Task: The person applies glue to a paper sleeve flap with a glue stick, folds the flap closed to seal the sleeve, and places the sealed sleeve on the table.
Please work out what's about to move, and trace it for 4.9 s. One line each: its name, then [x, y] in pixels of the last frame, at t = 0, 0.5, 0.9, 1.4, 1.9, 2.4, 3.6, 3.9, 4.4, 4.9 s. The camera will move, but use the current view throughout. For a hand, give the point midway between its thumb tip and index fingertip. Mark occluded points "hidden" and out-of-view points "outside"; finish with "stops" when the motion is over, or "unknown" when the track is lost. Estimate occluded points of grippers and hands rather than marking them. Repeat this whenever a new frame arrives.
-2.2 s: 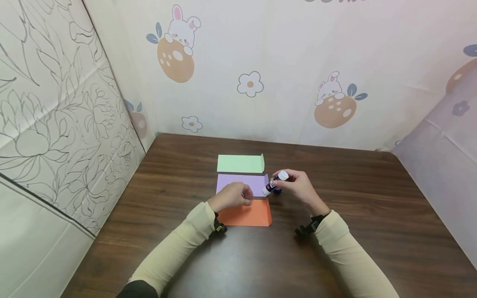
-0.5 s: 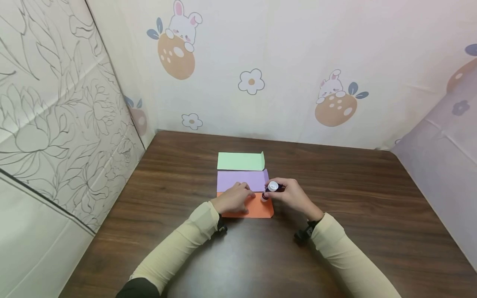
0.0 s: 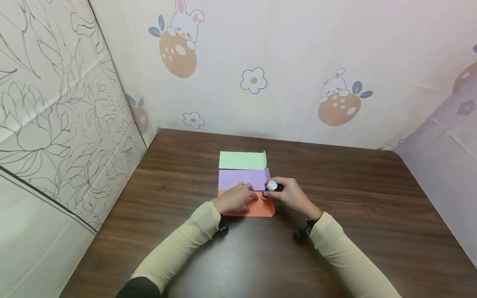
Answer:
glue stick: [269, 190] [269, 192] [268, 196] [270, 203] [269, 190] [269, 195] [268, 185] [267, 190] [268, 199] [270, 199]
right hand: [272, 191] [272, 192] [272, 198] [273, 204] [272, 191] [272, 197] [270, 186] [269, 193] [271, 200] [272, 201]

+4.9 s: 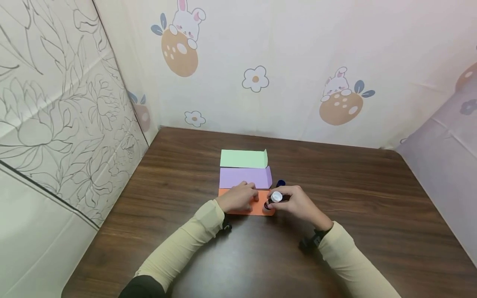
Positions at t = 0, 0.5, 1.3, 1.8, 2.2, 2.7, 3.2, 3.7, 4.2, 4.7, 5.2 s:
glue stick: [273, 201] [276, 194] [280, 189] [281, 187] [285, 185] stops
left hand: [262, 206] [261, 207] [262, 206] [262, 206] [263, 207] [276, 202] [277, 205] [276, 204] [271, 206] stops
right hand: [276, 203] [279, 194] [284, 189] [286, 186] [290, 185] stops

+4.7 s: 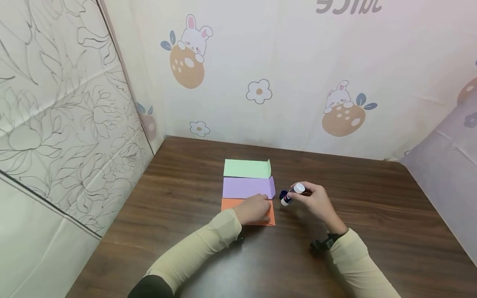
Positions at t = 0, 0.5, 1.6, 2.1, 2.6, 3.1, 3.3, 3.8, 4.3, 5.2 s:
left hand: [275, 218] [273, 216] [276, 211] [277, 215] [278, 208] [279, 211] [278, 206] [277, 211] [276, 211] [277, 216]

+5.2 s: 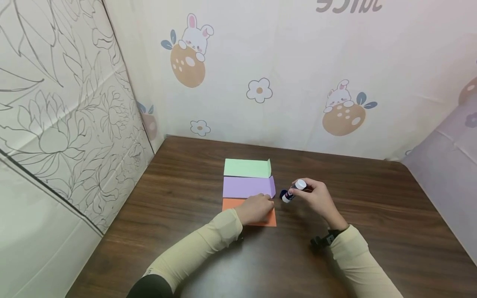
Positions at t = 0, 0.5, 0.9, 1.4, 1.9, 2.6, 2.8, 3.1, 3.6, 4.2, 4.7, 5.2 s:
glue stick: [294, 191] [294, 191] [294, 191] [294, 190] [295, 190] [294, 186] [293, 185] [292, 182] [286, 178] [274, 174] [270, 173] [268, 177]
left hand: [277, 216] [272, 203] [265, 192] stops
right hand: [299, 189] [300, 189] [299, 188] [300, 188] [301, 188] [300, 184] [299, 183] [298, 179] [291, 175] [276, 175] [274, 175] [272, 178]

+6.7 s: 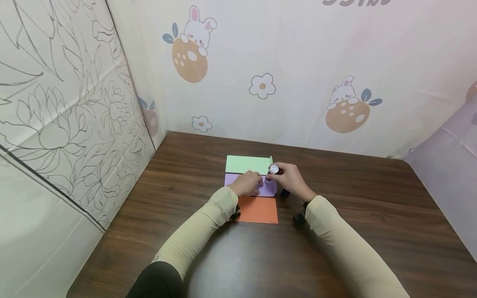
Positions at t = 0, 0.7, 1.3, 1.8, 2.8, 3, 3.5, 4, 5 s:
glue stick: [272, 172] [272, 176] [274, 184] [276, 184] [277, 181] [278, 181] [276, 176] [272, 175] [277, 182]
right hand: [275, 173] [276, 178] [277, 186] [278, 187] [280, 183] [281, 182] [279, 177] [275, 176] [280, 184]

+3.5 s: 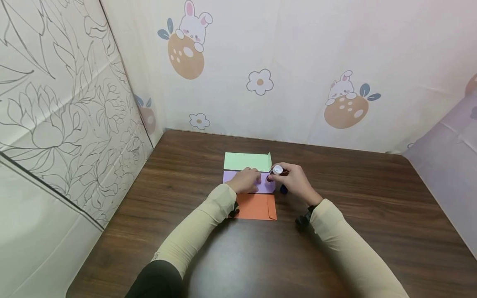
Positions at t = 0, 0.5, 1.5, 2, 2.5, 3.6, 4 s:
glue stick: [274, 173] [270, 172] [275, 179] [280, 174] [284, 172] [290, 171] [291, 171]
left hand: [266, 187] [266, 188] [266, 187] [266, 185] [267, 183] [277, 178] [283, 178]
right hand: [278, 174] [273, 173] [278, 181] [283, 174] [289, 172] [295, 170] [296, 170]

